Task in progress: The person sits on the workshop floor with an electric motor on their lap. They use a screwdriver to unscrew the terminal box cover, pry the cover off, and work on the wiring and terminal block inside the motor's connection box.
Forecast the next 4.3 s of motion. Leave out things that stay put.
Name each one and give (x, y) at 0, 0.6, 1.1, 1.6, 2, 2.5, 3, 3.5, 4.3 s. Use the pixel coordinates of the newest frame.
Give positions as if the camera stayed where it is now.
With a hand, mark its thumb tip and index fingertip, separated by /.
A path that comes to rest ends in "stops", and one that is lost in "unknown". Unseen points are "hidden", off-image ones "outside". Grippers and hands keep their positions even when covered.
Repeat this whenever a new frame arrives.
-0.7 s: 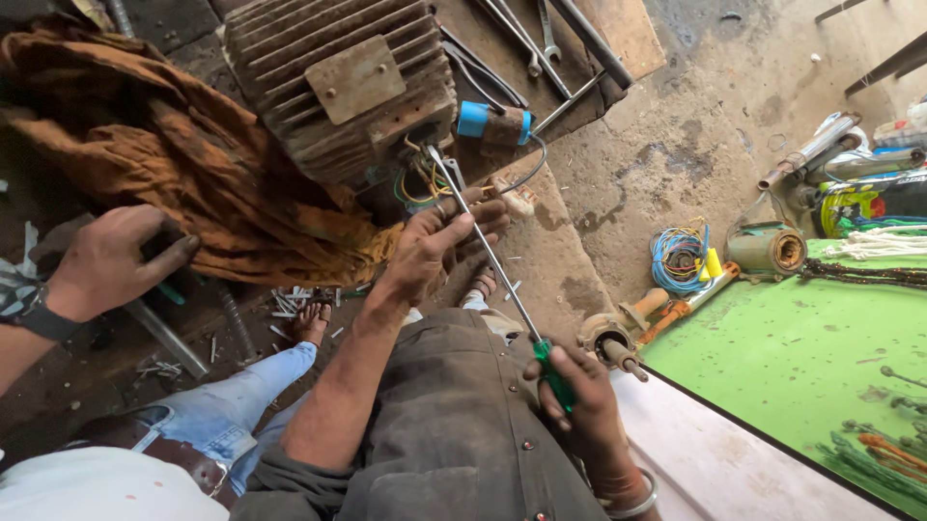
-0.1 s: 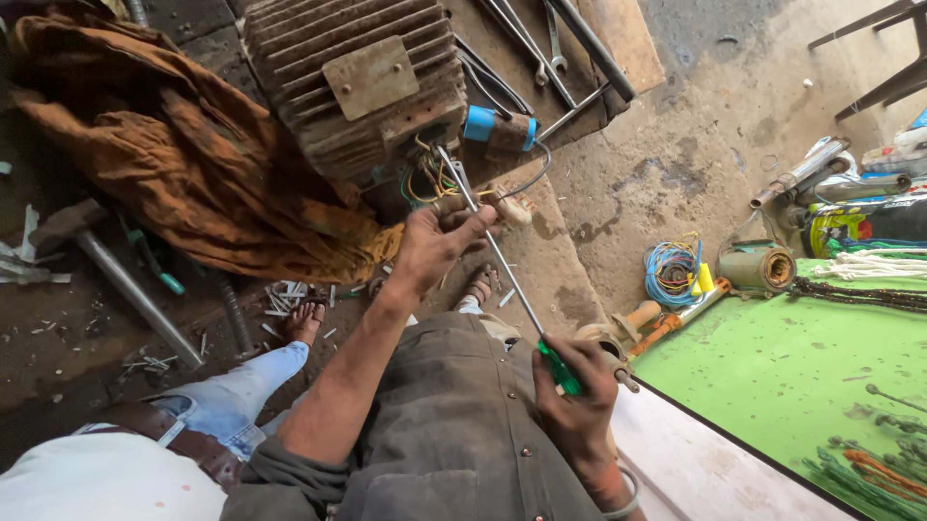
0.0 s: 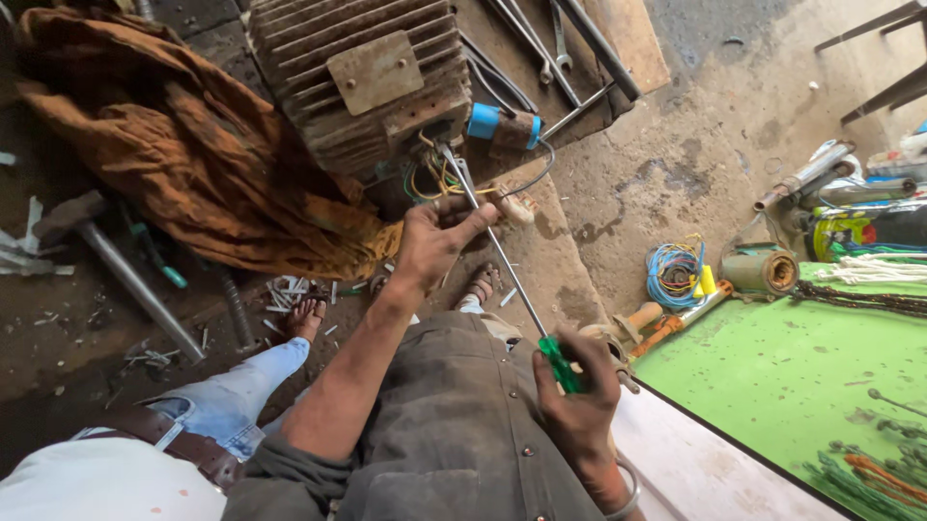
green-handled long screwdriver: (520, 292) (521, 303) (495, 286) (500, 291) (502, 291) (480, 290) (481, 291) (495, 295) (494, 280)
left hand: (491, 210)/(493, 202) (462, 187)/(465, 178) (444, 183)/(448, 177) (443, 182)/(449, 180) (437, 181)/(447, 175) (430, 185)/(439, 178) (449, 197)/(454, 200) (457, 203)/(464, 202) (433, 154)/(425, 153)
right hand: (543, 360)/(566, 329) (539, 366)/(550, 346) (528, 363)/(532, 342) (522, 361)/(532, 340) (533, 361)/(540, 341) (520, 367)/(500, 350) (505, 375)/(514, 344) (520, 375)/(526, 356) (522, 352)/(537, 329)

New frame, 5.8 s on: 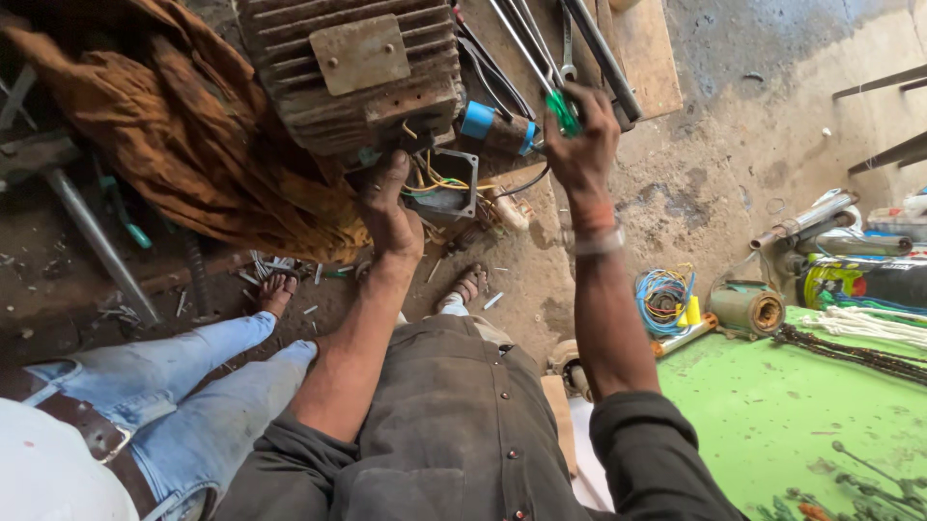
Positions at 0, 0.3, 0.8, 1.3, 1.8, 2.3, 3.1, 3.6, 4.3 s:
green-handled long screwdriver: (537, 69) (510, 54) stops
square black terminal box with wires: (446, 184) (446, 184) (461, 207) (464, 218) (467, 229) (465, 244) (463, 246) (456, 254) (435, 259)
small black terminal block: (371, 174) (378, 172) (450, 212) (461, 206) (463, 222) (444, 251) (458, 239) hidden hidden
left hand: (398, 178)/(402, 154) (405, 190)/(409, 167) (448, 233)/(435, 207) (458, 235)/(442, 203) (446, 240)/(450, 206) (431, 256)/(442, 226) (460, 232)/(425, 209) (465, 250)/(443, 221) (432, 250)/(425, 235)
right hand: (551, 103)/(561, 86) (569, 189)/(544, 181) (483, 213)/(481, 200) (490, 219)/(487, 200) (493, 221)/(484, 210) (526, 227)/(506, 220) (545, 205)/(538, 198) (584, 147)/(581, 132) (516, 172)/(543, 130)

